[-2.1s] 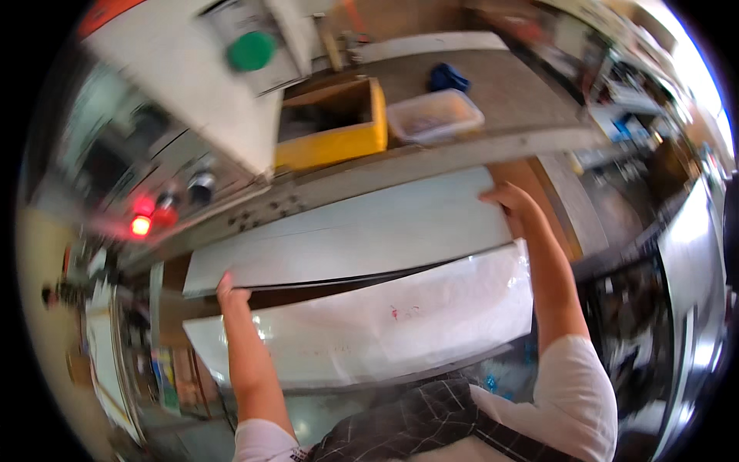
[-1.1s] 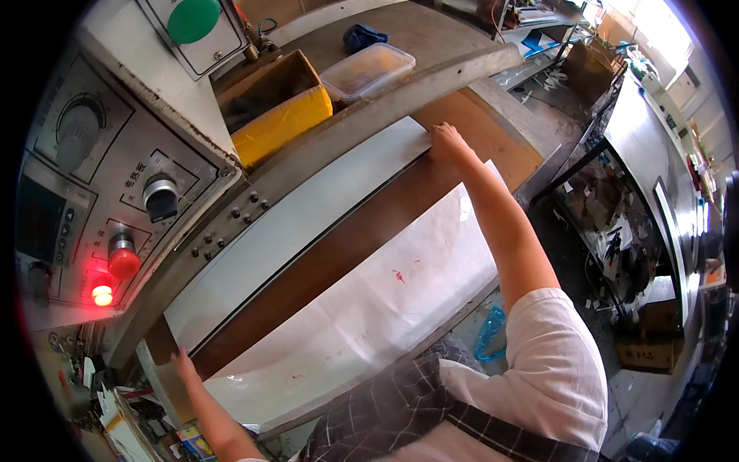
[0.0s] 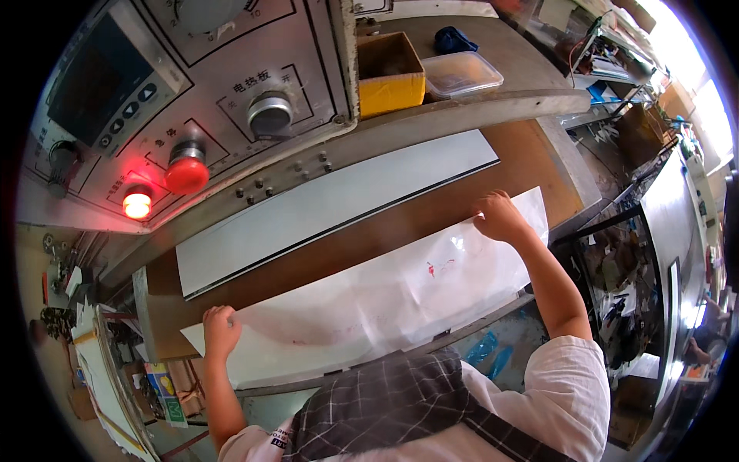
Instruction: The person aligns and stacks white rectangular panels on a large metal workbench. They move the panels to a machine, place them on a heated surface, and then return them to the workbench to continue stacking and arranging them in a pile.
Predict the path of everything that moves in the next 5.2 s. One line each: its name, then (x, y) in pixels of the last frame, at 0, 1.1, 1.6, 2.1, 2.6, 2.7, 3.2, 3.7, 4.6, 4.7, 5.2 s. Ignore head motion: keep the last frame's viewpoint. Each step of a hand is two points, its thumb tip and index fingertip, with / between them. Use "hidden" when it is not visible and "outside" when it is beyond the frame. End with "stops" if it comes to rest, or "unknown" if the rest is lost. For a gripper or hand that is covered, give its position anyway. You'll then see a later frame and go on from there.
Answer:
creased glossy white cover sheet: (381, 303) (340, 210) (325, 194) stops
left hand: (234, 321)/(232, 318) (225, 241)/(209, 227) (311, 362)/(306, 351) (322, 354)/(322, 358) (330, 358)/(330, 363) (329, 358)/(328, 362) (329, 353)/(328, 358) (332, 344)/(329, 351) (334, 348)/(330, 355) (334, 345)/(331, 352) (378, 345)/(374, 346)
right hand: (482, 217)/(477, 217) (413, 168)/(428, 142) (440, 305)/(460, 280) (434, 313)/(440, 324) (443, 316)/(449, 331) (442, 315)/(449, 330) (440, 308)/(447, 323) (433, 284)/(417, 292) (443, 86)/(437, 50) (438, 94)/(441, 69) outside

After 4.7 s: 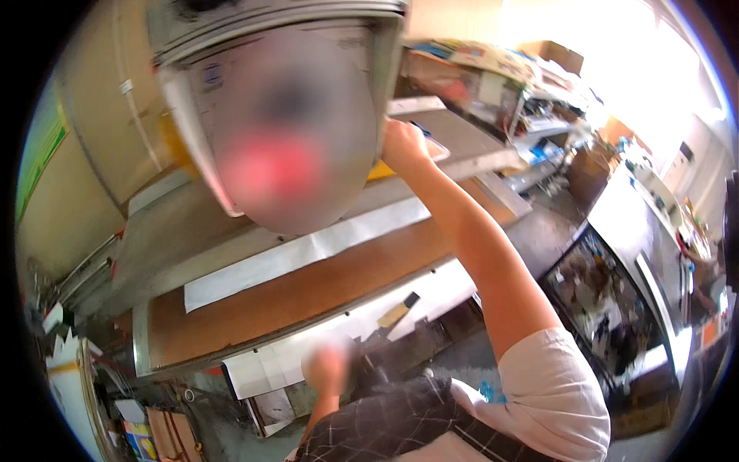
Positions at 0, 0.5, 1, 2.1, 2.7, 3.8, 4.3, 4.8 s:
stack of black-and-white panels: hidden (666, 280) (666, 280) (689, 277) (682, 308) (639, 290) (639, 263) (640, 221)
black-and-white panel with red writing: hidden (666, 280) (666, 280) (689, 277) (682, 308) (639, 290) (639, 263) (640, 221)
left hand: (330, 348)/(328, 356) (368, 333)/(365, 337) (517, 334)/(510, 334) (646, 279)/(645, 278) (660, 288)/(660, 286) (652, 280)/(652, 275) (623, 269)/(628, 282) (620, 246)/(619, 249)
right hand: (380, 144)/(380, 134) (585, 331)/(578, 314) (680, 301)/(684, 290) (652, 369)/(649, 370) (673, 361)/(666, 376) (659, 359)/(656, 361) (651, 321)/(649, 323) (639, 274)/(639, 276)

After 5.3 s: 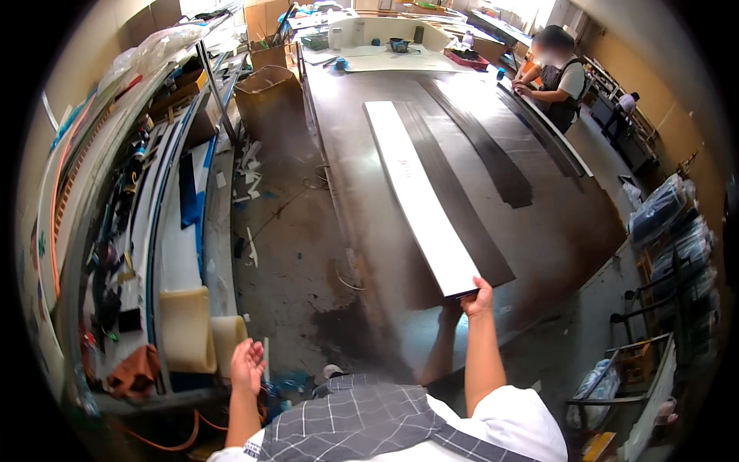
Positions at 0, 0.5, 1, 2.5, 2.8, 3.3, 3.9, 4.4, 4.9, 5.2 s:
stack of black-and-white panels: (418, 188) (410, 165) (404, 159) (421, 131) (420, 126) (417, 120) (420, 124) stops
black-and-white panel with red writing: (418, 188) (412, 171) (405, 170) (418, 157) (418, 153) (416, 148) (417, 152) (421, 145) (418, 148) (424, 143)
left hand: (245, 343)/(250, 340) (248, 241)/(255, 243) (333, 122)/(337, 126) (388, 95)/(386, 92) (385, 94)/(381, 91) (373, 98)/(366, 87) (373, 91)/(369, 89) (395, 106)/(398, 92) (379, 119)/(396, 108) (385, 107)/(393, 107)
right hand: (474, 276)/(467, 270) (456, 249)/(451, 245) (447, 257)/(451, 259) (481, 235)/(480, 266) (484, 229)/(482, 255) (479, 237)/(485, 258) (471, 240)/(472, 253) (468, 210)/(483, 222) (427, 198)/(449, 194) (443, 189)/(449, 185)

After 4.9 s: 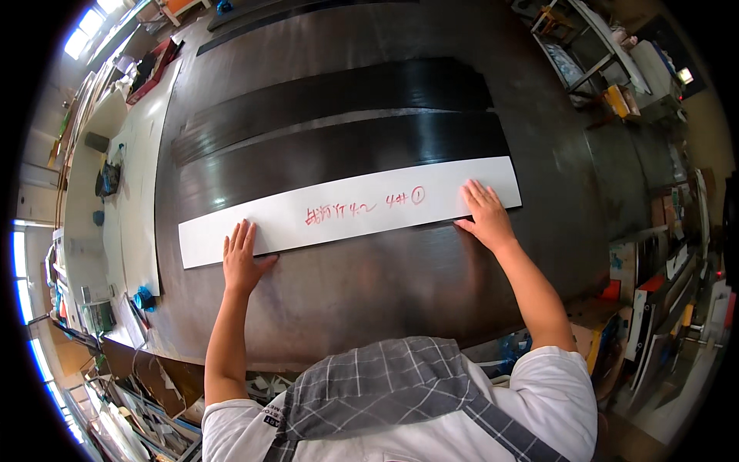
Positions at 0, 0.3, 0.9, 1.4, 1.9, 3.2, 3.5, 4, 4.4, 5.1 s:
black-and-white panel with red writing: (349, 202) (351, 194) (362, 296) (356, 315) stops
tapered white-backed black strip: hidden hidden hidden (344, 95) (330, 98) (375, 212) (357, 213) (346, 254) stops
left hand: (270, 258)/(253, 224) (247, 244)/(250, 229) (293, 337)/(273, 315) (306, 336)/(276, 314) (307, 334)/(277, 314) (324, 218)/(318, 205) (315, 244)/(307, 227) (281, 292)/(271, 281) (275, 296)/(259, 297) unknown
right hand: (459, 221)/(466, 188) (472, 201)/(469, 189) (476, 288)/(476, 276) (471, 81)/(470, 84) (463, 79)/(468, 82) (528, 228)/(541, 192) (450, 229)/(447, 213) (421, 262)/(412, 240) (414, 243)/(418, 237) (421, 246)/(426, 242)

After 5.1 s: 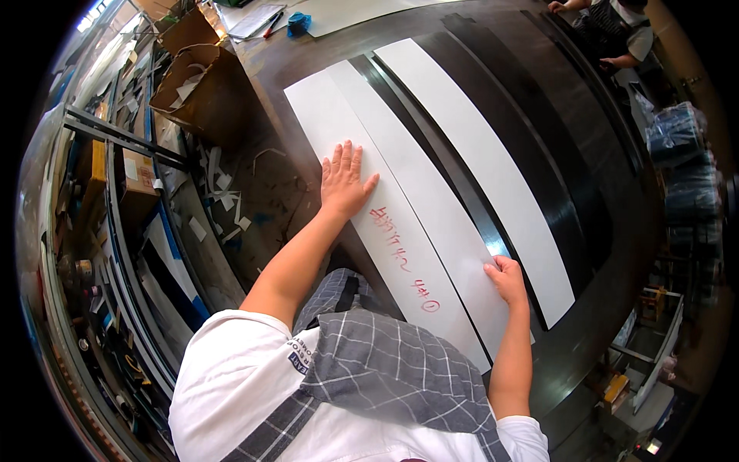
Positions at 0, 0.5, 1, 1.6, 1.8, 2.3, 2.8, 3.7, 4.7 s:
tapered white-backed black strip: (436, 206) (436, 204) (432, 204) (428, 217) (425, 213) (435, 230) (435, 230) (435, 230) hidden
plain black-and-white panel: (499, 164) (499, 164) (499, 164) (499, 164) (499, 164) (499, 164) (499, 164) (497, 192) (418, 227)
right hand: (487, 267)/(489, 270) (485, 269)/(486, 271) (485, 270)/(487, 271) (499, 307)/(505, 309) (497, 305)/(503, 308) (484, 307)/(516, 296) (495, 337)/(523, 339) (557, 304)/(564, 312) (492, 364)/(488, 362)

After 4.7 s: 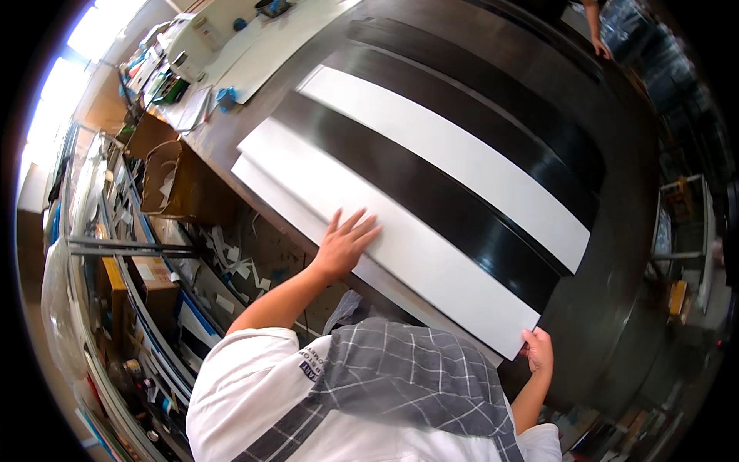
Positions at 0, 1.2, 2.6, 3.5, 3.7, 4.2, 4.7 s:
plain black-and-white panel: (398, 229) (379, 250) stops
tapered white-backed black strip: (497, 83) (506, 101) (485, 215) (414, 183) (401, 192) (391, 194) (393, 197)
left hand: (357, 242)/(379, 226) (377, 242)/(380, 206) (468, 196)/(475, 207) (359, 170)/(350, 163) (329, 195)/(304, 178) (327, 198)/(302, 179) (306, 177)/(292, 159)
right hand: (526, 330)/(522, 329) (593, 159)/(590, 162) (590, 351)/(638, 318) (461, 223)/(464, 222) (447, 221)/(454, 222) (434, 221)/(443, 221) (433, 222)/(442, 223)

